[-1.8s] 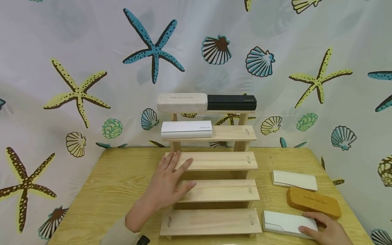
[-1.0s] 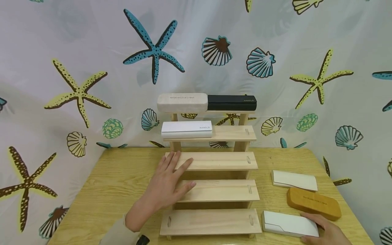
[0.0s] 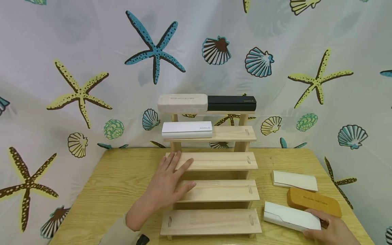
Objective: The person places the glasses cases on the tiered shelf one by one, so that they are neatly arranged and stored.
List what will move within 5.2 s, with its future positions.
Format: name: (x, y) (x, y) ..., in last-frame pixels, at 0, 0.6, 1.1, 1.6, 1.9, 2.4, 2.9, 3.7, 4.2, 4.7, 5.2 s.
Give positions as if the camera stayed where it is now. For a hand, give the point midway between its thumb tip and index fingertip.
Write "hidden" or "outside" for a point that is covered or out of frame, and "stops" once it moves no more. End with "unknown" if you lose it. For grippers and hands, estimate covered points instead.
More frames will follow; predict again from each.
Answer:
white glasses case with angled flap: (292, 217) (296, 200) (297, 182) (289, 166) (281, 157) (271, 147) (263, 140) (249, 133) (242, 131) (239, 130) (238, 129)
right hand: (282, 209) (288, 193) (288, 179) (280, 164) (274, 155) (263, 147) (257, 140) (244, 132) (237, 130) (234, 129) (233, 128)

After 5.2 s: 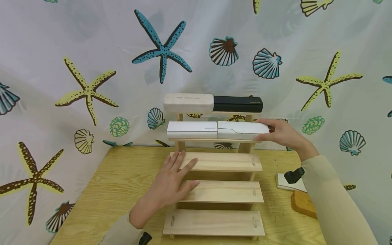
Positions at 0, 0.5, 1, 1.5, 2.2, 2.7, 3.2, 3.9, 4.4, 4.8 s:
orange-brown glasses case: (305, 205) (305, 205) (305, 205) (305, 205) (305, 205) (305, 205) (305, 205) (321, 206) stops
right hand: (238, 128) (238, 129) (237, 128) (240, 126) (268, 138) (288, 163) (301, 180) (305, 191) (304, 195) (304, 198)

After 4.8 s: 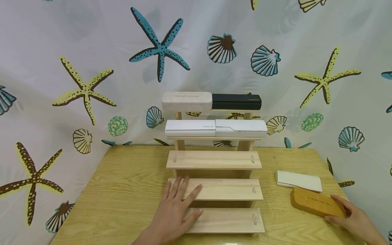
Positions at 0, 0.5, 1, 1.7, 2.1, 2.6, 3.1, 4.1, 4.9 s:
orange-brown glasses case: (318, 203) (319, 203) (318, 203) (315, 193) (310, 186) (301, 179) (282, 169) (238, 159) (215, 157)
right hand: (303, 195) (305, 196) (304, 197) (305, 188) (301, 181) (292, 175) (275, 166) (235, 157) (213, 155)

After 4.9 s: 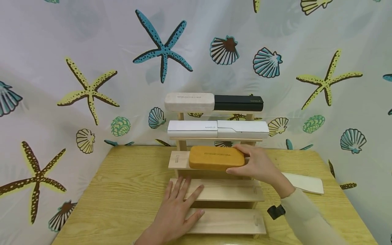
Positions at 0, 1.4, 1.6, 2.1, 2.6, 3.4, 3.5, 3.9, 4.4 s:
orange-brown glasses case: (217, 157) (196, 156) stops
right hand: (215, 155) (196, 153) (196, 152) (197, 151) (210, 153) (271, 161) (275, 164) (286, 169) (289, 172)

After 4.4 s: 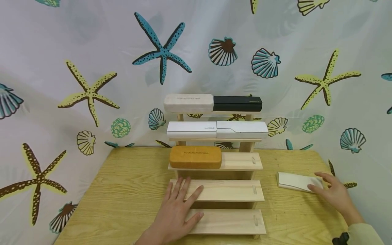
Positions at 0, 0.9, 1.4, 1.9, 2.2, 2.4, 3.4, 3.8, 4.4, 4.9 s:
slim cream glasses case: (300, 182) (301, 182) (300, 183) (299, 183) (299, 182) (301, 183) (302, 170) (298, 166) (282, 165) (273, 161)
right hand: (289, 172) (286, 176) (286, 178) (286, 180) (287, 180) (287, 180) (288, 169) (284, 164) (271, 161) (261, 158)

